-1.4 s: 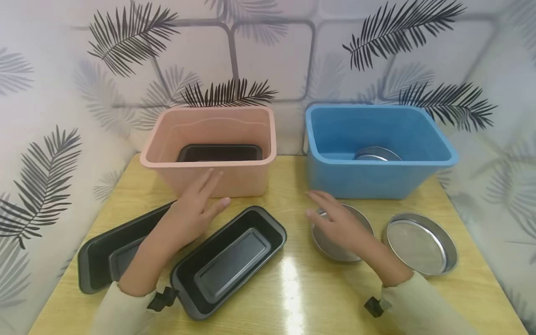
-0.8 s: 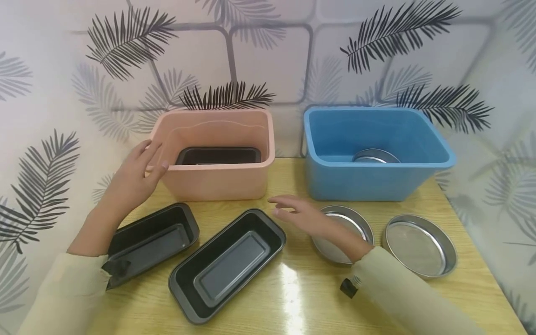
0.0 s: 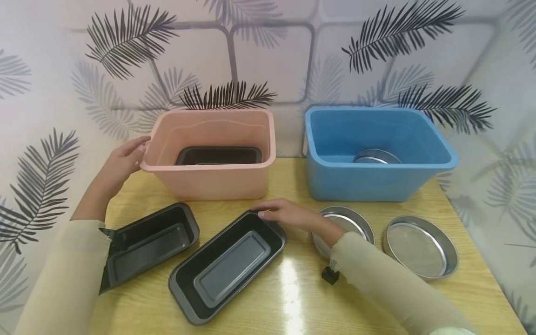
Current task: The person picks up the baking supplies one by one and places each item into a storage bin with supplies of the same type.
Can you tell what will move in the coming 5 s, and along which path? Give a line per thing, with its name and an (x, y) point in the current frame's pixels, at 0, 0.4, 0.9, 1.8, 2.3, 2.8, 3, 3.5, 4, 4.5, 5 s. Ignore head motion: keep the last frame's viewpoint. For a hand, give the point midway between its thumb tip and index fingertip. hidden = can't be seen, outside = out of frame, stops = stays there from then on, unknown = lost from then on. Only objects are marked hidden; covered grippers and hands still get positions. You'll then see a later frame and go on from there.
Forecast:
dark metal loaf pan: (228, 266) (227, 267) (228, 266) (239, 252) (252, 244) (247, 222) (244, 219) (233, 194) (233, 163) (230, 138) (215, 132)
right hand: (256, 208) (251, 211) (252, 214) (269, 206) (281, 199) (284, 184) (282, 180) (278, 162) (279, 141) (274, 122) (256, 117)

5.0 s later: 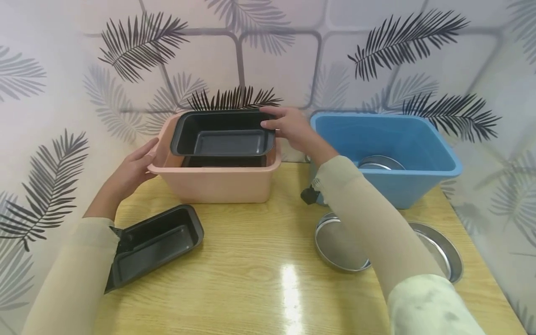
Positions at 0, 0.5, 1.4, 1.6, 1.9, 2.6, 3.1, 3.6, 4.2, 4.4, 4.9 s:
dark metal loaf pan: (224, 135) (217, 141) (217, 149) (218, 150) (220, 153) (219, 161) stops
right hand: (262, 121) (252, 127) (244, 132) (246, 133) (248, 132) (242, 125) (223, 143) (206, 185) (201, 208) (198, 208) (188, 205)

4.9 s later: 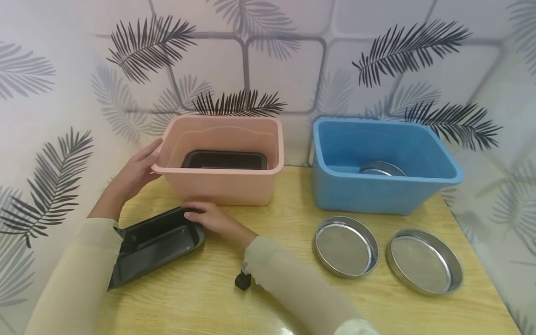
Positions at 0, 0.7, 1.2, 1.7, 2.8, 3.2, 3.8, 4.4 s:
dark metal loaf pan: (150, 246) (151, 245) (151, 248) (159, 250) (208, 235) (222, 233) (230, 214) (243, 171)
right hand: (191, 206) (188, 208) (191, 213) (200, 213) (245, 202) (260, 201) (273, 184) (288, 150)

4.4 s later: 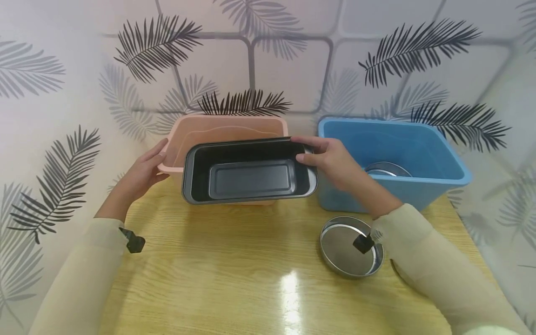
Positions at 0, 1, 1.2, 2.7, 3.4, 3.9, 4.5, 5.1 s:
dark metal loaf pan: (249, 171) (241, 141) (235, 142) (226, 153) (230, 161) stops
left hand: (177, 147) (176, 147) (176, 147) (176, 148) (176, 148) (174, 147) (173, 155) (173, 177)
right hand: (293, 151) (279, 126) (271, 127) (253, 136) (256, 130) (271, 130) (304, 137) (340, 150)

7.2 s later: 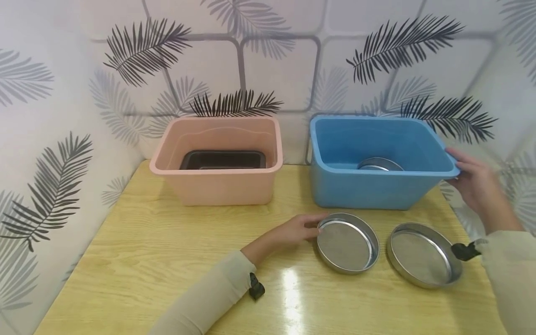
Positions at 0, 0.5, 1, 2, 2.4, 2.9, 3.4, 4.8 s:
round steel sieve: (348, 243) (347, 243) (347, 231) (368, 165) (377, 147) (389, 142) (392, 150) (387, 164)
left hand: (323, 218) (324, 221) (321, 214) (334, 155) (345, 141) (360, 135) (367, 141) (385, 134)

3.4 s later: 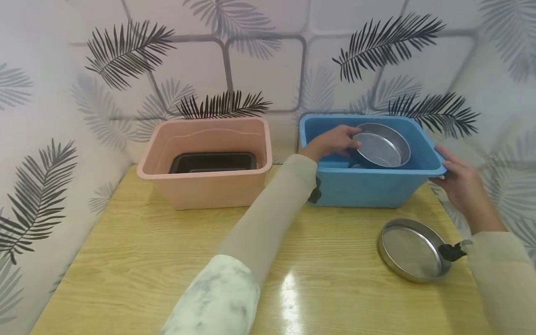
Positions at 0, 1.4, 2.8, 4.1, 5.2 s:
round steel sieve: (380, 147) (376, 161) stops
round steel sieve: (415, 250) (415, 250) (415, 250) (416, 249) (399, 241)
left hand: (355, 140) (372, 132) (372, 200) (385, 233) (368, 223)

